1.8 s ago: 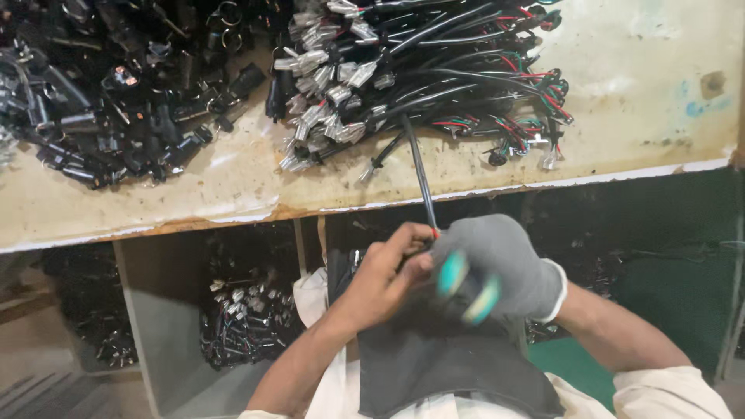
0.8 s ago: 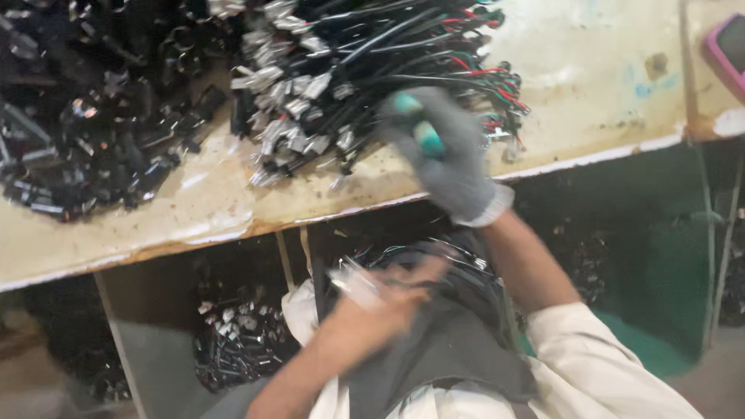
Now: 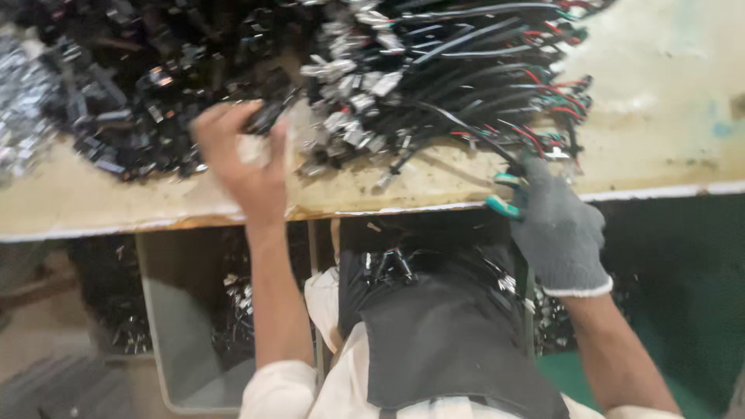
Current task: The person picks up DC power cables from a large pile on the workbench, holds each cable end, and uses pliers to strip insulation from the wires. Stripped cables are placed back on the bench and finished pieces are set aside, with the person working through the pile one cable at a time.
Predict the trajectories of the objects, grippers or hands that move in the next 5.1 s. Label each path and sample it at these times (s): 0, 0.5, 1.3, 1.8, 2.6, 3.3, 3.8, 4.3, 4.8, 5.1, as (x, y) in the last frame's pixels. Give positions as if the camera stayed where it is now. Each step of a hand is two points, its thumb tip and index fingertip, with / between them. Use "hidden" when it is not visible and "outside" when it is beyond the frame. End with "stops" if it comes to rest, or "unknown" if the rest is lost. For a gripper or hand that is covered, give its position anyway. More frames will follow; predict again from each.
teal-handled pliers: (512, 196) (541, 301) (634, 277) (472, 156) (477, 186) (643, 256) (521, 174) (519, 152) (545, 113) (488, 203)
black cable with connector: (471, 130) (475, 168) (430, 189) (464, 262) hidden hidden hidden hidden hidden hidden
black cable with connector: hidden hidden hidden hidden (437, 168) (395, 198) (385, 200) (386, 192) (456, 261) hidden
black key switch barrel: (265, 116) (433, 255) (435, 278) (393, 264) hidden hidden hidden hidden hidden hidden
black key switch barrel: hidden hidden hidden hidden (350, 207) (424, 261) (416, 282) (415, 268) hidden hidden
left hand: (293, 124)/(261, 113) (440, 270)/(452, 241) (449, 290)/(453, 257) (394, 262)/(393, 250) (363, 221)/(350, 187) (443, 280)/(442, 246) (428, 290)/(416, 243) (430, 278)/(413, 227) (415, 285)/(419, 256) (319, 102)/(293, 51)
right hand: (521, 200)/(533, 166) (467, 280)/(469, 257) (486, 267)/(499, 261) (475, 159)/(489, 133) (466, 184)/(475, 175) (517, 269)/(517, 255) (479, 208)/(476, 201) (481, 181)/(480, 181) (555, 126)/(565, 118) (489, 195)/(505, 178)

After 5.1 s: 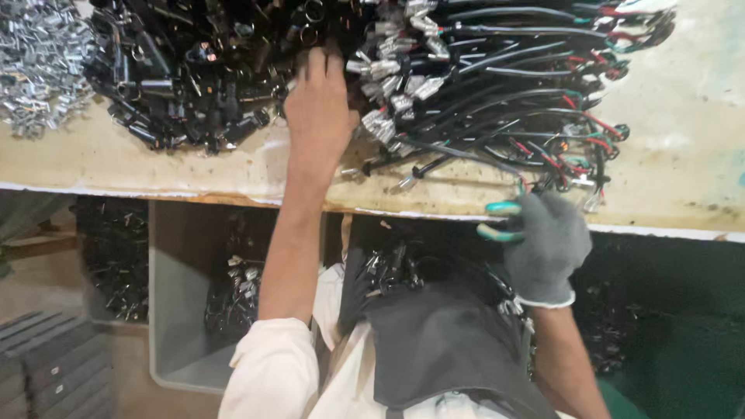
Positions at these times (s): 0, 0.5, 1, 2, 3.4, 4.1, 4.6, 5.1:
teal-handled pliers: (505, 221) (522, 205) (499, 262) (550, 213) (508, 192) (536, 198) (625, 271) (601, 202)
black cable with connector: (466, 156) (459, 175) (380, 227) (468, 283) hidden hidden hidden hidden
black cable with connector: hidden hidden hidden hidden hidden (413, 165) (384, 209) (468, 262)
black key switch barrel: hidden (366, 151) (432, 258) (391, 269) hidden hidden hidden hidden
left hand: (351, 99)/(335, 46) (337, 172)/(380, 138) (450, 261)/(449, 242) (239, 117)/(246, 93) (432, 268)/(441, 244) (432, 259)/(447, 247) (441, 276)/(442, 253) (434, 294)/(456, 252)
right hand: (507, 213)/(526, 198) (510, 204)/(534, 183) (464, 262)/(471, 250) (538, 202)/(558, 192) (524, 191)/(515, 157) (494, 211)/(507, 199) (524, 273)/(531, 259) (565, 176)/(562, 172)

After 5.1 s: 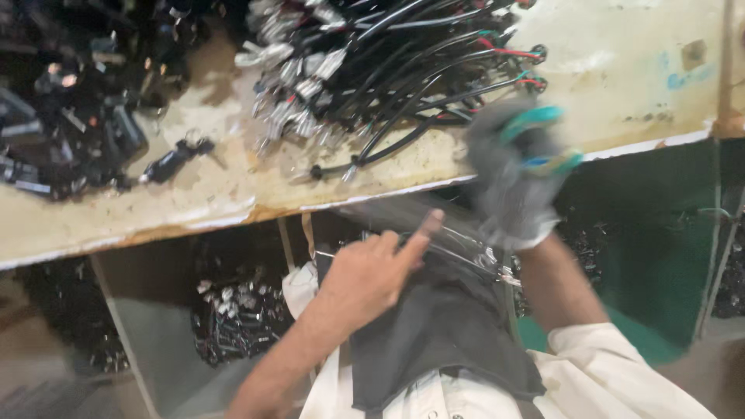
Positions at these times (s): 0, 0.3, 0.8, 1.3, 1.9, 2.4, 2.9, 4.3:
teal-handled pliers: (538, 142) (543, 68) (505, 159) (531, 202) (446, 221) (444, 226) (550, 181) (512, 281)
black cable with connector: (431, 230) (442, 253) hidden hidden hidden hidden hidden hidden
black cable with connector: hidden hidden hidden (457, 133) (358, 252) (353, 228) (362, 254) hidden
black key switch barrel: (166, 165) (166, 165) (167, 172) (404, 251) (393, 250) (397, 249) (412, 273) hidden
left hand: (407, 270)/(418, 222) (251, 187)/(222, 154) (187, 179)/(148, 160) (409, 265)/(434, 227) (410, 254)/(413, 229) (412, 258)/(406, 224) (431, 283)/(418, 233) (425, 250)/(429, 223)
right hand: (498, 124)/(495, 120) (551, 55)/(560, 46) (515, 167)/(528, 136) (480, 197)/(503, 162) (428, 242)/(419, 203) (421, 241)/(424, 220) (485, 215)/(487, 209) (467, 240)/(466, 225)

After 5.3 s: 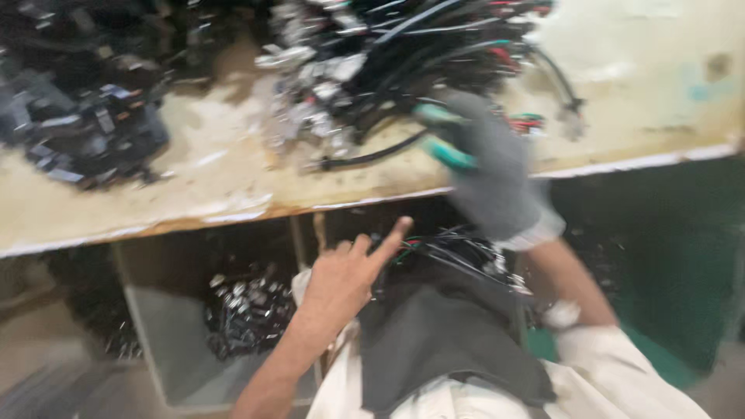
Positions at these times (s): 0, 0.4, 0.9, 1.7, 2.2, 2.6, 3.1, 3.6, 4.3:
teal-handled pliers: (448, 136) (508, 169) (554, 143) (623, 252) (427, 106) (596, 74) (488, 173) (448, 171) (612, 247)
black cable with connector: hidden hidden (468, 111) (416, 186) (448, 246) hidden hidden hidden hidden
black cable with connector: hidden hidden hidden hidden hidden hidden hidden (433, 120) (365, 185)
black key switch barrel: hidden hidden (352, 209) (418, 269) hidden hidden hidden hidden hidden
black key switch barrel: hidden hidden hidden hidden hidden hidden (229, 115) (377, 218) (403, 246)
left hand: (377, 272)/(410, 225) (235, 49)/(188, 19) (379, 228)/(356, 188) (424, 276)/(429, 243) (424, 287)/(454, 239) (128, 122)/(18, 90) (247, 124)/(220, 98) (372, 226)/(398, 190) (423, 251)/(425, 226)
right hand: (430, 131)/(442, 93) (503, 164)/(526, 150) (514, 160)/(524, 154) (538, 235)/(534, 247) (407, 110)/(411, 85) (551, 78)/(578, 59) (481, 166)/(498, 158) (457, 178)/(467, 162) (527, 238)/(522, 245)

